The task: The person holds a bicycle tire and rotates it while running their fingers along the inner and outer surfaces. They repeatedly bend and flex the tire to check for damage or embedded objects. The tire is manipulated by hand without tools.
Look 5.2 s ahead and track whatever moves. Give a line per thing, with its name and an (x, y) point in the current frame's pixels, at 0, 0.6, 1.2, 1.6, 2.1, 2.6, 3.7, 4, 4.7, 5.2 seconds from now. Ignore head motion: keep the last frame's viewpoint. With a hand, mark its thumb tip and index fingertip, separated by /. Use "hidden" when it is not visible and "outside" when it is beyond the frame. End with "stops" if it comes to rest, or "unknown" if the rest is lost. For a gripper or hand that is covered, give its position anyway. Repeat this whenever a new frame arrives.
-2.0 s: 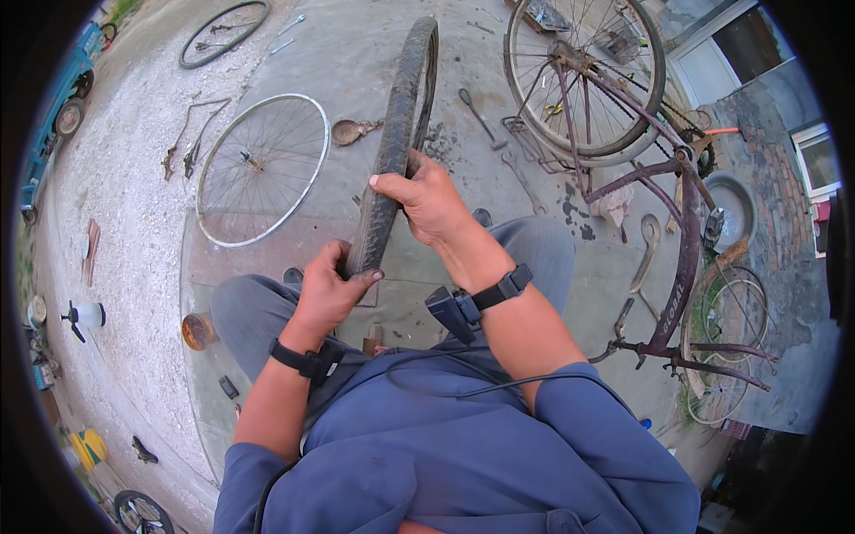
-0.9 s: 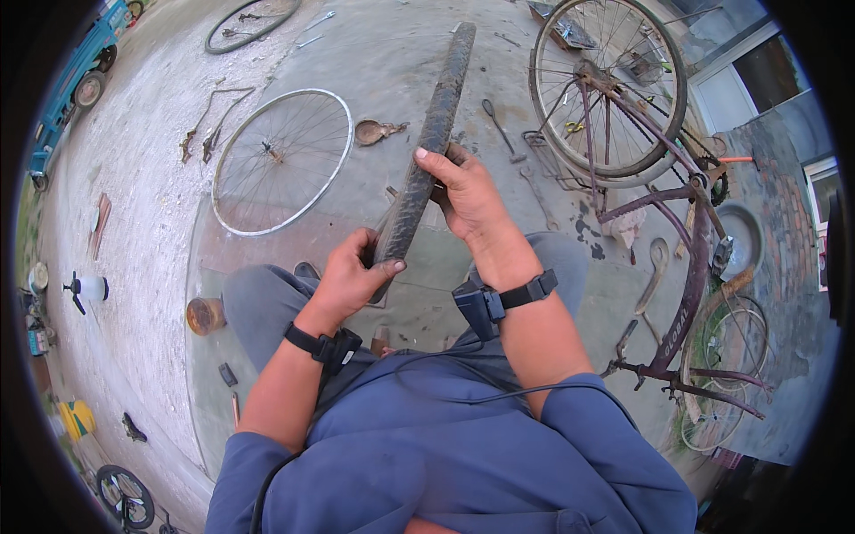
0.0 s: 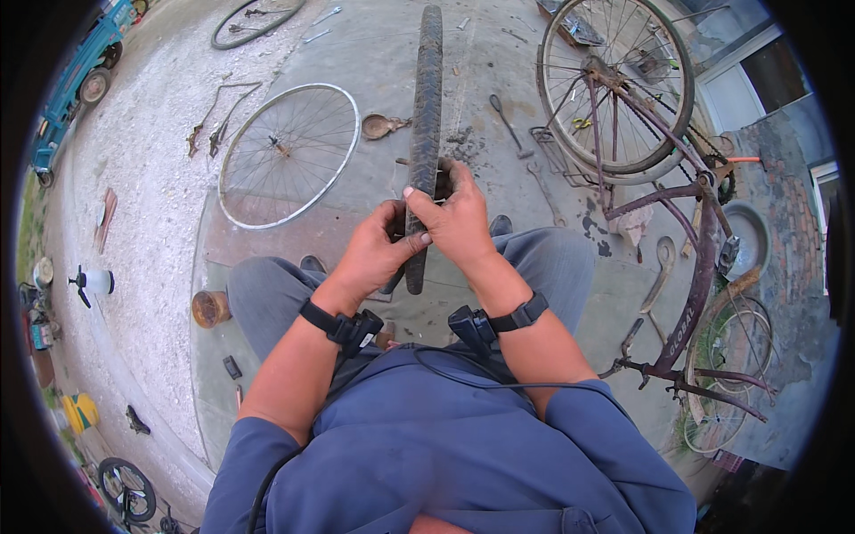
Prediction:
worn black bicycle tire: (426, 140) (429, 133) (428, 130) (461, 134) (495, 137) (481, 136) (451, 139) (449, 135) (443, 150) (434, 141)
dark gray rubber inner tube: hidden hidden hidden (428, 137) (415, 166) (419, 160) (424, 164) hidden hidden hidden
left hand: (429, 235)/(420, 216) (439, 240)/(422, 223) (426, 237)/(408, 222) (445, 212)/(440, 209) (469, 235)/(452, 231) (449, 240)/(428, 235) (420, 213)/(414, 220) (413, 210)/(407, 216) (440, 247)/(412, 227) (436, 230)/(412, 227)
right hand: (411, 190)/(433, 165) (417, 166)/(430, 156) (405, 164)/(413, 149) (441, 151)/(452, 142) (475, 157)/(476, 150) (456, 161)/(457, 146) (450, 145)/(439, 148) (443, 140)/(436, 141) (453, 69)/(442, 83) (411, 159)/(449, 138)

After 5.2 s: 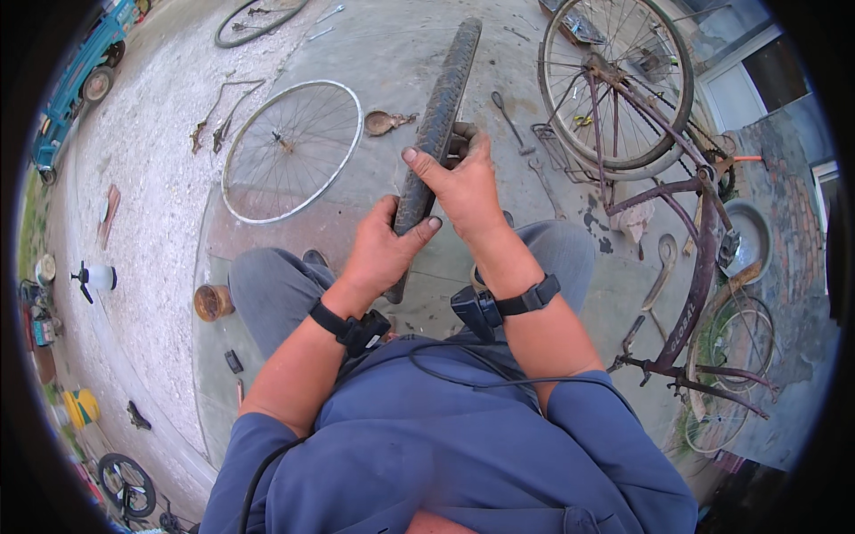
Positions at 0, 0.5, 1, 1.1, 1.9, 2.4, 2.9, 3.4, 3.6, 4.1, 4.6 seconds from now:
worn black bicycle tire: (434, 133) (440, 130) (441, 127) (438, 127) (393, 126) (379, 124) (393, 124) (404, 154) (408, 155) (414, 169) (429, 147)
dark gray rubber inner tube: hidden hidden hidden hidden (454, 139) (464, 154) (472, 153) (406, 223) (412, 219) (426, 204) (448, 161)
left hand: (436, 220)/(412, 218) (413, 207)/(406, 214) (408, 191)/(418, 200) (405, 177)/(416, 187) (368, 191)/(365, 198) (345, 204)/(347, 206) (347, 196)/(365, 199) (393, 206)/(387, 196) (408, 247)/(391, 221) (418, 261)/(403, 244) (444, 233)/(430, 222)
right hand: (412, 150)/(449, 131) (420, 143)/(438, 130) (418, 144)/(429, 130) (416, 148)/(428, 131) (376, 148)/(389, 143) (355, 160)/(367, 155) (361, 153)/(382, 148) (384, 170)/(393, 161) (384, 168)/(392, 153) (411, 127)/(418, 122) (411, 175)/(448, 143)

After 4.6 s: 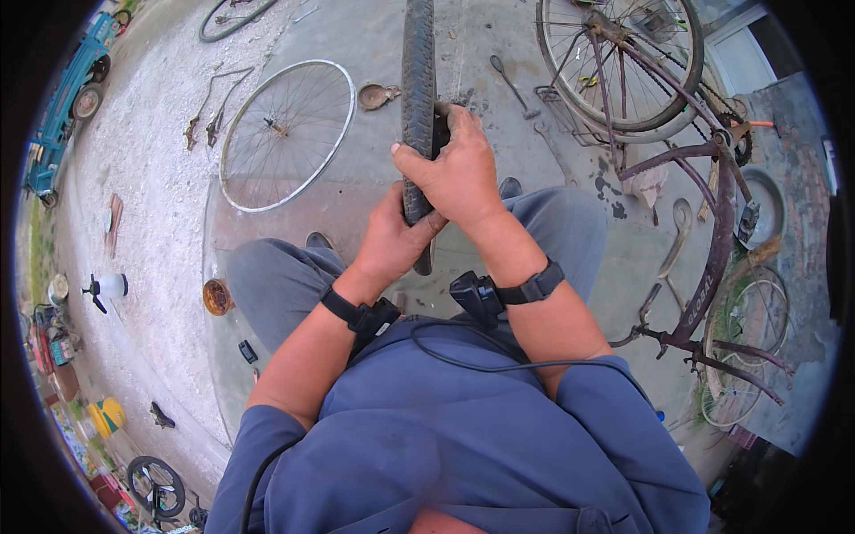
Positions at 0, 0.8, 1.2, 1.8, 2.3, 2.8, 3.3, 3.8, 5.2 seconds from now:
worn black bicycle tire: (418, 117) (459, 110) (466, 106) (432, 98) (411, 69) (397, 18) outside (437, 121) (390, 108)
dark gray rubber inner tube: (441, 131) hidden hidden (439, 117) (412, 96) (401, 47) outside (418, 88) (485, 48)
left hand: (443, 209)/(428, 198) (436, 216)/(411, 210) (423, 206)/(406, 192) (376, 181)/(355, 148) (334, 116)/(328, 90) (316, 34)/(297, 1) (435, 28)/(455, 29) (412, 94)/(428, 94) (352, 210)/(328, 182)
right hand: (400, 150)/(439, 112) (435, 132)/(446, 117) (437, 120)/(448, 109) (489, 30)/(489, 35) (505, 87)/(522, 81) (456, 58)/(469, 43) (487, 14)/(496, 17) (440, 96)/(440, 109) (439, 76)/(398, 80)

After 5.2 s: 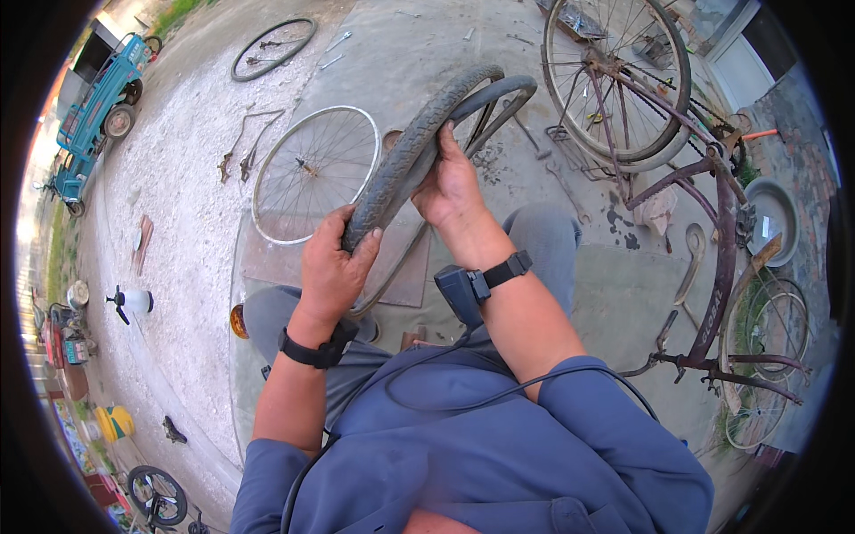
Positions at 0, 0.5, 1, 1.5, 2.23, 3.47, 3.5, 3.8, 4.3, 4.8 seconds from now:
worn black bicycle tire: (407, 150) (405, 159) (399, 163) (389, 172) (394, 185) (439, 131) (441, 133) (464, 122) (482, 122) (477, 118)
dark gray rubber inner tube: (484, 95) (487, 98) (490, 104) (479, 100) (468, 89) (382, 99) (377, 101) (357, 126) (464, 115) (459, 113)
left hand: (375, 236)/(355, 212) (372, 247)/(356, 218) (366, 247)/(348, 223) (370, 244)/(355, 215) (388, 251)/(384, 230) (445, 187)/(438, 164) (448, 185)/(441, 164) (481, 222)/(472, 203) (497, 235)/(482, 209) (491, 233)/(473, 214)
right hand: (448, 122)/(414, 126) (445, 131)/(413, 138) (445, 110)/(414, 129) (440, 97)/(411, 121) (414, 118)/(404, 137) (416, 91)/(417, 107) (418, 92)/(418, 107) (451, 145)/(450, 152) (467, 156)/(473, 166) (468, 152)/(473, 164)

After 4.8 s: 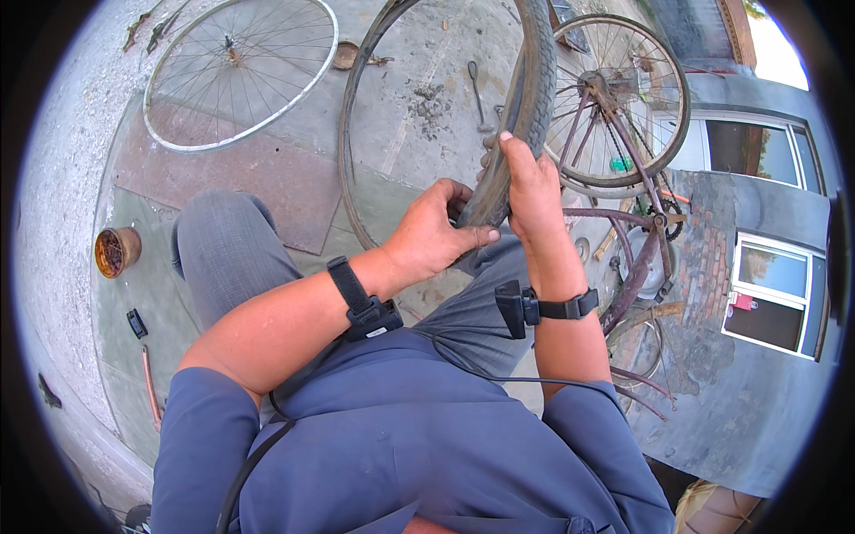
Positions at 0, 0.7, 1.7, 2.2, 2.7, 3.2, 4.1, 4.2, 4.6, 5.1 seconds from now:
worn black bicycle tire: (532, 109) (526, 102) (535, 110) (538, 107) (541, 107) (538, 97) (524, 84) (521, 82) (508, 77) (502, 80)
dark gray rubber inner tube: (514, 91) (508, 88) (523, 87) (526, 91) (530, 92) (527, 86) (508, 69) (505, 68) hidden hidden
left hand: (493, 235)/(465, 197) (487, 236)/(457, 205) (470, 189)/(478, 189) (462, 179)/(469, 180) (459, 185)/(466, 170) (467, 187)/(460, 179) (482, 211)/(465, 188) (481, 216)/(462, 191) (477, 218)/(456, 193) (475, 230)/(455, 207)
right hand: (505, 138)/(493, 147) (494, 140)/(491, 135) (513, 124)/(495, 126) (516, 117)/(498, 118) (523, 114)/(501, 114) (518, 104)/(498, 114) (501, 94)/(484, 114) (496, 93)/(486, 113) (485, 92)/(484, 112) (476, 103)/(475, 109)

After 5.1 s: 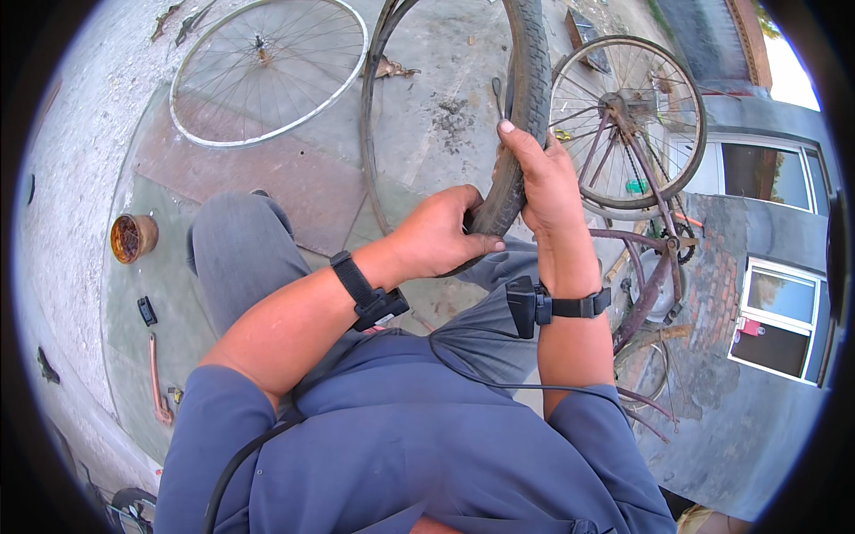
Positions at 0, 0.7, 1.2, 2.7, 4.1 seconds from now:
worn black bicycle tire: (529, 101) (532, 97) (490, 125) (482, 120) (469, 130)
dark gray rubber inner tube: hidden hidden (515, 49) (503, 24) (491, 35)
left hand: (496, 245)/(477, 221) (490, 260)/(476, 232) (476, 149)/(470, 131) (499, 220)/(484, 173) (464, 89)/(455, 92)
right hand: (504, 122)/(503, 128) (509, 120)/(501, 140) (456, 181)/(457, 167) (490, 106)/(495, 98) (451, 175)/(464, 131)

